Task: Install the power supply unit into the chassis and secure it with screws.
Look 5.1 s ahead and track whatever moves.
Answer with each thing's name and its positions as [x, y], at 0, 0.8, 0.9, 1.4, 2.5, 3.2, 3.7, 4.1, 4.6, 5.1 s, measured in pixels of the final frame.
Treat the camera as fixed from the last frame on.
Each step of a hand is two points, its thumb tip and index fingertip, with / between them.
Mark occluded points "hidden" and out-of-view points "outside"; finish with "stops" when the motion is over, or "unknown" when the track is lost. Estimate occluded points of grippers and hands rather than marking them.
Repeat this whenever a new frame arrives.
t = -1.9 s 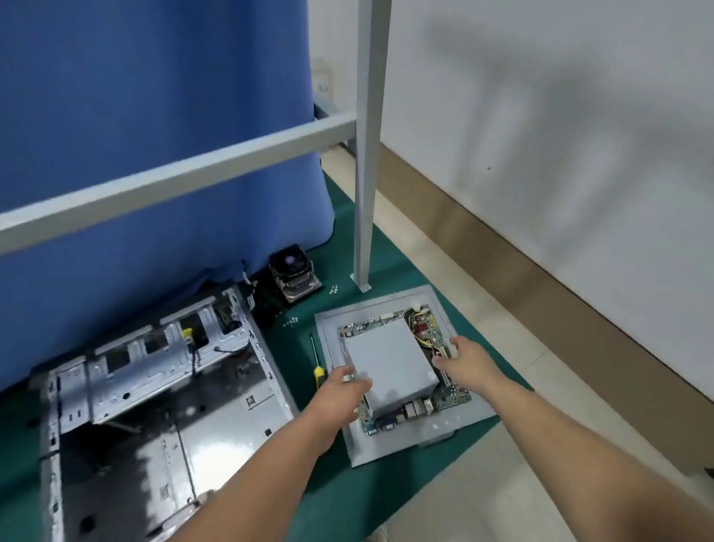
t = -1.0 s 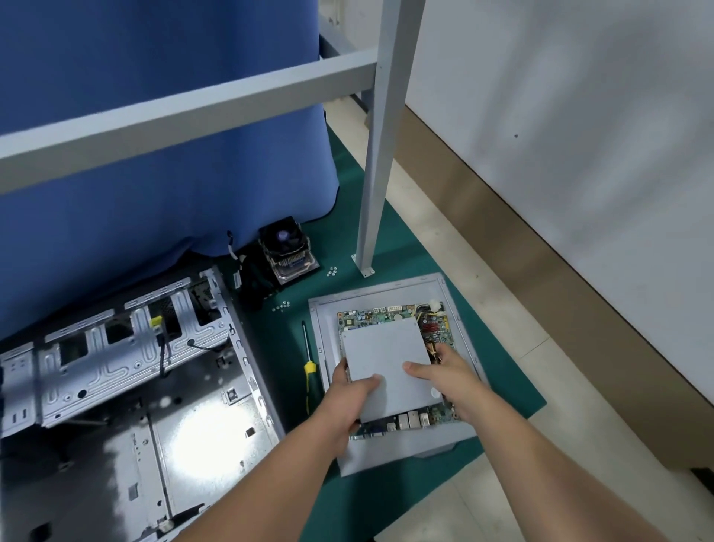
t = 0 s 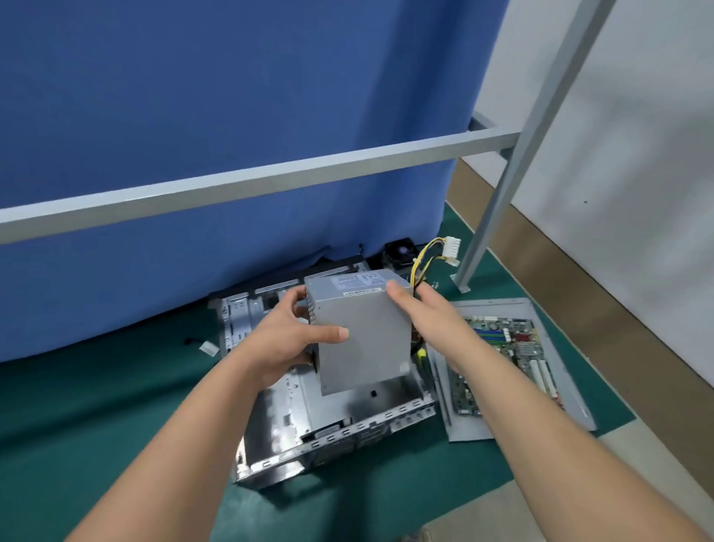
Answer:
grey power supply unit: [360, 331] [321, 374] [320, 378] [317, 378] [314, 380] [301, 380] [271, 389] [263, 392] [259, 399] [260, 399]
black cable with white tag: [207, 348] [207, 348] [207, 348] [207, 348] [223, 369] [216, 365] [225, 345] stops
left hand: [345, 345]/[322, 297] [310, 414]/[284, 364] [310, 416]/[282, 367] [300, 393]/[282, 369] [231, 354]/[208, 376] [214, 336]/[203, 347] [203, 346]/[211, 343] [204, 344]/[207, 346] [207, 345]/[206, 347] [211, 343]/[206, 349]
right hand: [388, 279]/[387, 283] [346, 350]/[346, 345] [347, 352]/[347, 348] [339, 355]/[351, 357] [286, 412]/[331, 368] [289, 426]/[315, 369] [294, 434]/[282, 378] [288, 434]/[274, 380] [283, 444]/[269, 388] [278, 448]/[272, 392]

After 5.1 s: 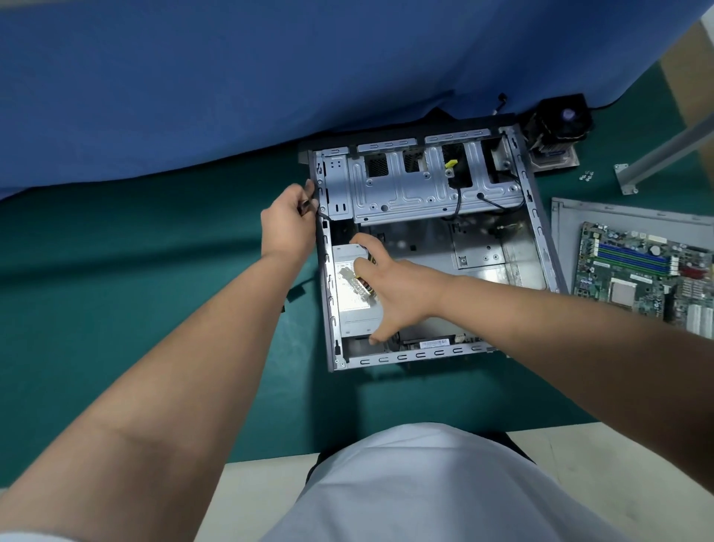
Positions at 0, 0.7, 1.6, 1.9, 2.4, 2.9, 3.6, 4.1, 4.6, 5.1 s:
grey power supply unit: [359, 291] [363, 288] [362, 306] [364, 307] [365, 309] [367, 305] [372, 296] [361, 306] [360, 314] [358, 314]
black cable with white tag: [309, 209] [297, 233] stops
left hand: [302, 210]/[299, 218] [360, 298]/[352, 262] [367, 301]/[352, 243] [360, 293]/[350, 246] [363, 292]/[351, 254] [371, 388]/[364, 279] [373, 375]/[367, 289] [358, 236]/[368, 212] [350, 228]/[367, 213] [352, 228]/[366, 215]
right hand: [376, 346]/[373, 285] [362, 264]/[368, 272] [358, 279]/[359, 268] [347, 270]/[357, 285] [351, 267]/[354, 280] [383, 308]/[402, 284] [402, 376]/[418, 336] [353, 283]/[367, 275] [357, 268]/[377, 295] [359, 269]/[378, 290]

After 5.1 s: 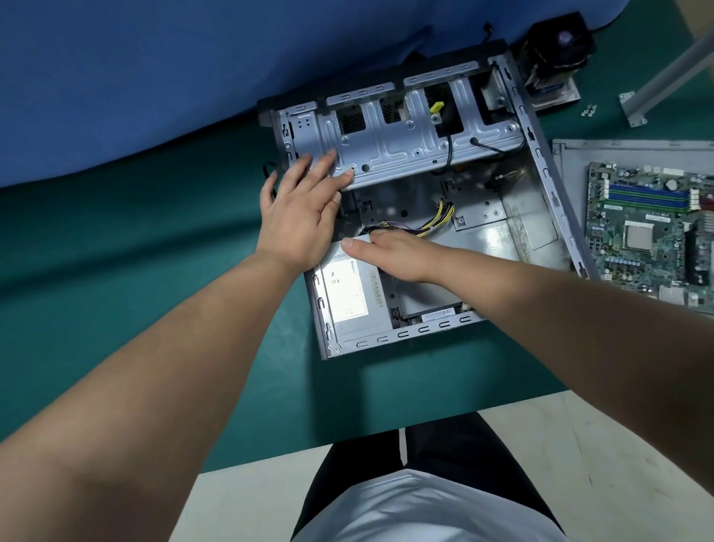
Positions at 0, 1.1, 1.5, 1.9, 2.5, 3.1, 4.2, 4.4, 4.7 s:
grey power supply unit: [353, 293] [348, 275] stops
small silver screw: hidden hidden hidden hidden [581, 117] [595, 109] [559, 187] [547, 183] [533, 195]
left hand: [331, 194]/[346, 177] [345, 200]/[351, 169] [437, 142]/[439, 123] [542, 104]/[535, 76] [537, 106]/[526, 78] [542, 104]/[529, 82] [551, 183]/[566, 180] [532, 186]/[540, 182] [518, 201]/[530, 192]
right hand: [345, 241]/[370, 263] [447, 242]/[441, 216] [570, 152]/[564, 153] [618, 126]/[607, 119] [599, 117]/[579, 115] [597, 116]/[596, 108] [567, 180]/[565, 164] [609, 156]/[605, 147] [558, 227]/[563, 222]

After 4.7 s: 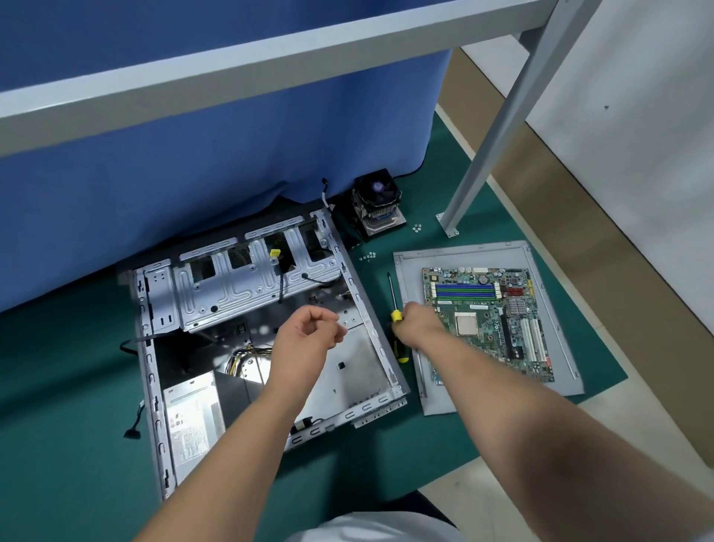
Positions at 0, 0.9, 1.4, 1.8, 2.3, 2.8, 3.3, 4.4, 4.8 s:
yellow and green screwdriver: [397, 317] [347, 347] [292, 444] [263, 507] [288, 528] outside outside outside outside
small silver screw: [338, 322] [280, 312] [198, 409] [178, 456] [207, 481] [236, 500] [239, 480] [233, 493] [223, 510]
left hand: [328, 328]/[335, 320] [280, 324]/[285, 316] [209, 410]/[212, 396] [190, 455]/[191, 449] [211, 487]/[218, 483] [234, 501]/[245, 493] [239, 484]/[247, 479] [247, 507]/[233, 495] [250, 531]/[238, 496]
right hand: [398, 328]/[405, 321] [342, 356]/[341, 360] [283, 457]/[286, 464] [255, 520]/[253, 540] outside/[288, 537] outside outside outside outside

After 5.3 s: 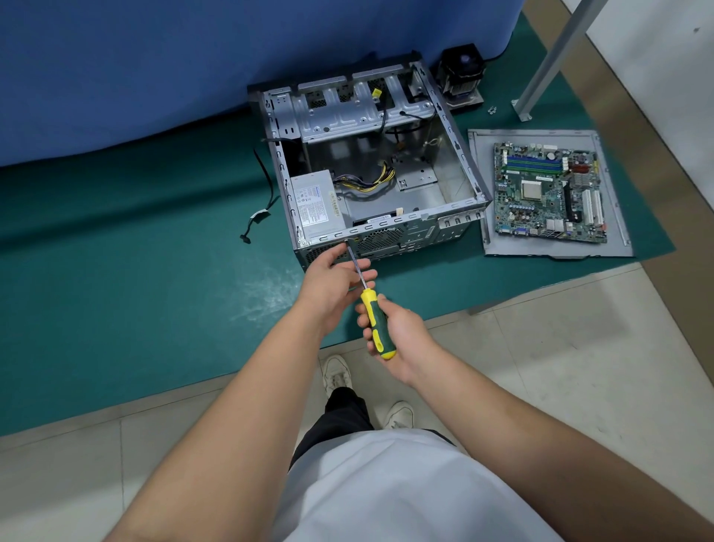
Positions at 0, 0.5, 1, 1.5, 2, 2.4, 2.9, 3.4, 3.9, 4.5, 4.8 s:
yellow and green screwdriver: [369, 298] [364, 300] [370, 299] [369, 298] [367, 299] [368, 299] [386, 251] [405, 178] [410, 179] [517, 77] [523, 96]
left hand: [357, 280]/[346, 252] [360, 270]/[343, 249] [357, 280]/[344, 251] [357, 273]/[345, 249] [361, 275]/[343, 249] [364, 271]/[344, 246] [329, 246]/[326, 205] [331, 247]/[325, 194] [339, 246]/[327, 195] [432, 103]/[429, 87] [457, 99]/[442, 80]
right hand: [378, 298]/[356, 311] [356, 305]/[366, 314] [361, 298]/[370, 310] [358, 295]/[365, 308] [362, 287]/[361, 309] [364, 287]/[359, 307] [380, 251]/[378, 269] [404, 184]/[415, 183] [409, 185]/[416, 187] [498, 85]/[514, 95] [509, 94]/[511, 109]

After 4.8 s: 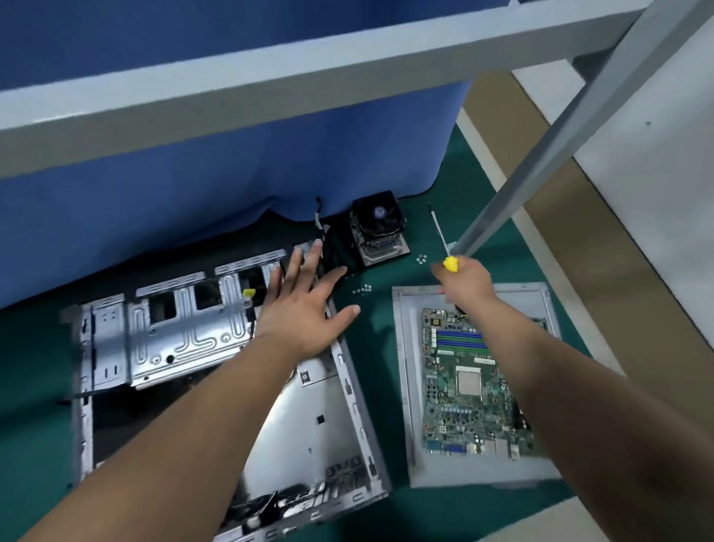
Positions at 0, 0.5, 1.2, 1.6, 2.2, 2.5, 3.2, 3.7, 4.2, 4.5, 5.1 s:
yellow and green screwdriver: [451, 264] [427, 255] [429, 264] [367, 380] outside outside outside outside outside outside outside
small silver screw: hidden hidden [413, 265] [327, 383] outside outside outside outside outside outside outside
left hand: [352, 305]/[340, 265] [345, 303]/[336, 271] [349, 304]/[342, 276] [315, 391]/[331, 382] outside outside outside outside outside outside outside
right hand: [434, 262]/[438, 275] [418, 258]/[419, 261] [413, 269]/[411, 271] [322, 399]/[327, 393] outside outside outside outside outside outside outside

